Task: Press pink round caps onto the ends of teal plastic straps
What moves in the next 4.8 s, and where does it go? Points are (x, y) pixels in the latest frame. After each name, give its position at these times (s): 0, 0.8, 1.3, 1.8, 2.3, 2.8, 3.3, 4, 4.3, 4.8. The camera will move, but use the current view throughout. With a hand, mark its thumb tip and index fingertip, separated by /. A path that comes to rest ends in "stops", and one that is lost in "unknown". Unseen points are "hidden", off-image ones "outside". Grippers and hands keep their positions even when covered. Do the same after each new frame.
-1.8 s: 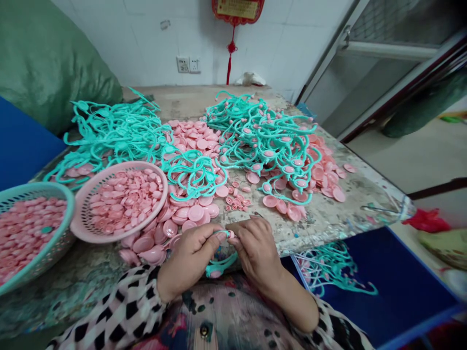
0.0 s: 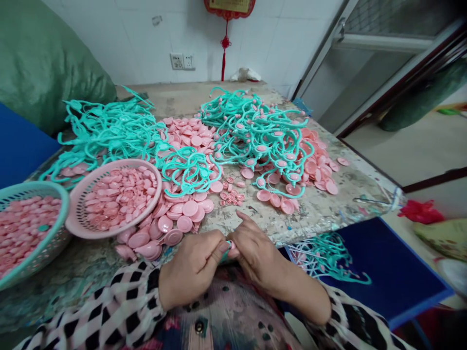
teal plastic strap: (225, 255) (233, 253) (215, 267) (216, 257) (220, 265) (227, 267) (228, 282) (226, 274) stops
small pink cap: (233, 246) (240, 253) (224, 227) (221, 233) (243, 261) (238, 234) (239, 254) (240, 237) stops
left hand: (225, 242)/(219, 259) (229, 254)/(226, 270) (216, 225)/(211, 245) (209, 235)/(212, 253) (240, 281)/(242, 272) (239, 287)/(233, 274) (206, 233)/(214, 229) (208, 230)/(211, 245) (210, 231)/(213, 243) (211, 234)/(213, 247)
right hand: (233, 246)/(228, 253) (244, 254)/(237, 266) (247, 237)/(236, 214) (236, 224)/(236, 215) (216, 223)/(221, 225) (210, 216)/(216, 217) (195, 260)/(195, 260) (239, 203)/(235, 203) (239, 212)/(237, 214) (238, 209)/(236, 211)

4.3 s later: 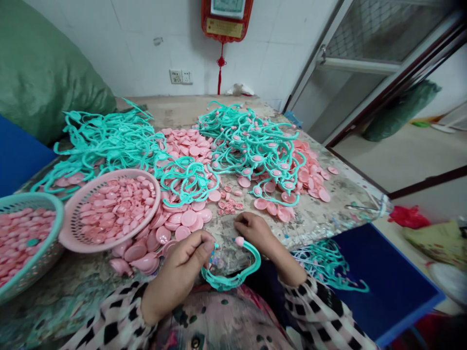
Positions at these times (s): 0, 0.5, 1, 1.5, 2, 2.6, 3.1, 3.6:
teal plastic strap: (226, 283) (225, 285) (224, 287) (223, 286) (225, 287) (226, 295) stops
small pink cap: (239, 241) (239, 244) (239, 242) (236, 256) (236, 271) (241, 286) (240, 286) (235, 293)
small pink cap: hidden hidden hidden (217, 241) (217, 243) (220, 247) (220, 249) (220, 253)
left hand: (210, 242)/(213, 254) (212, 245)/(213, 258) (212, 243)/(213, 257) (210, 240)/(210, 254) (210, 244)/(210, 256) (212, 249)/(219, 252) (210, 245)/(207, 266) (212, 250)/(211, 270)
right hand: (237, 222)/(235, 224) (236, 218)/(234, 220) (224, 229)/(224, 231) (219, 242)/(216, 238) (219, 243)/(217, 242) (217, 255)/(213, 250) (218, 254)/(219, 261) (222, 258)/(218, 264)

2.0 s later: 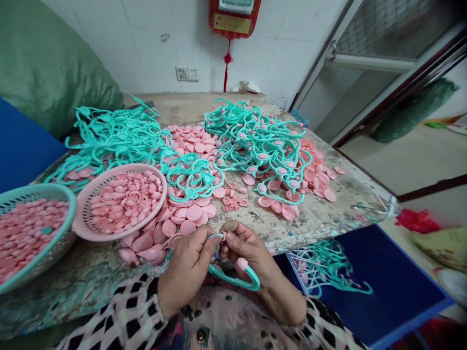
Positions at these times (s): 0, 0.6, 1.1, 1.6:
small pink cap: (242, 263) (246, 278) (246, 277) (241, 284)
small pink cap: (224, 235) (227, 240) (227, 242) (226, 246)
left hand: (217, 237)/(217, 248) (219, 241)/(225, 245) (217, 237)/(213, 257) (218, 242)/(217, 261)
right hand: (227, 235)/(224, 235) (223, 247)/(219, 243) (225, 246)/(225, 253) (229, 250)/(224, 256)

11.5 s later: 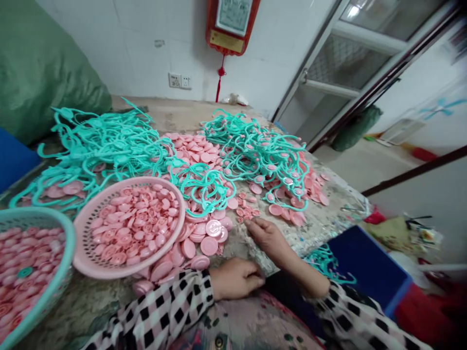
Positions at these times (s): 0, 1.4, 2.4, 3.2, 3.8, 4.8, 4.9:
right hand: (247, 220)/(254, 237) (233, 194)/(229, 191) (203, 186)/(196, 183) (192, 184)/(183, 177) (233, 189)/(232, 193) (217, 202)/(217, 200) (219, 198)/(220, 198)

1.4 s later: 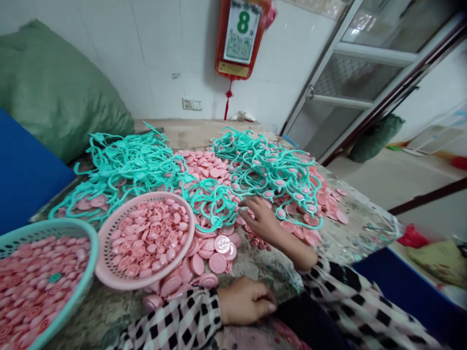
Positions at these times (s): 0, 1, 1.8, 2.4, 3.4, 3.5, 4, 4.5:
right hand: (240, 210)/(237, 206) (211, 202)/(205, 198) (201, 199)/(193, 193) (241, 204)/(240, 209) (225, 217)/(225, 215) (227, 214)/(228, 214) (234, 201)/(243, 209) (231, 201)/(236, 206)

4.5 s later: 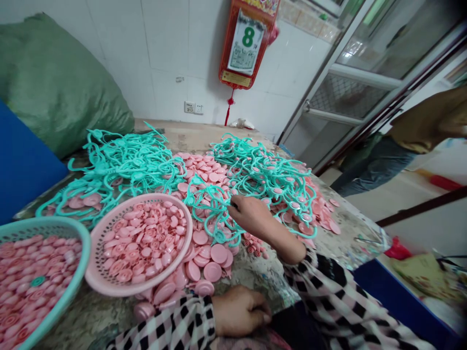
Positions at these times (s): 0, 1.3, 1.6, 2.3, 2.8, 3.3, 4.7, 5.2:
teal plastic strap: (217, 209) (263, 298) (251, 290) (245, 297) (241, 301) (247, 302) (260, 312) (260, 313)
left hand: (267, 321)/(273, 322) (279, 300)/(277, 293) (279, 294)/(270, 279) unknown
right hand: (231, 207)/(236, 212) (280, 267)/(272, 273) (290, 260)/(273, 258) (271, 257)/(263, 252) (266, 224)/(260, 225) (281, 270)/(274, 267) (280, 282)/(275, 248) (285, 291)/(267, 259)

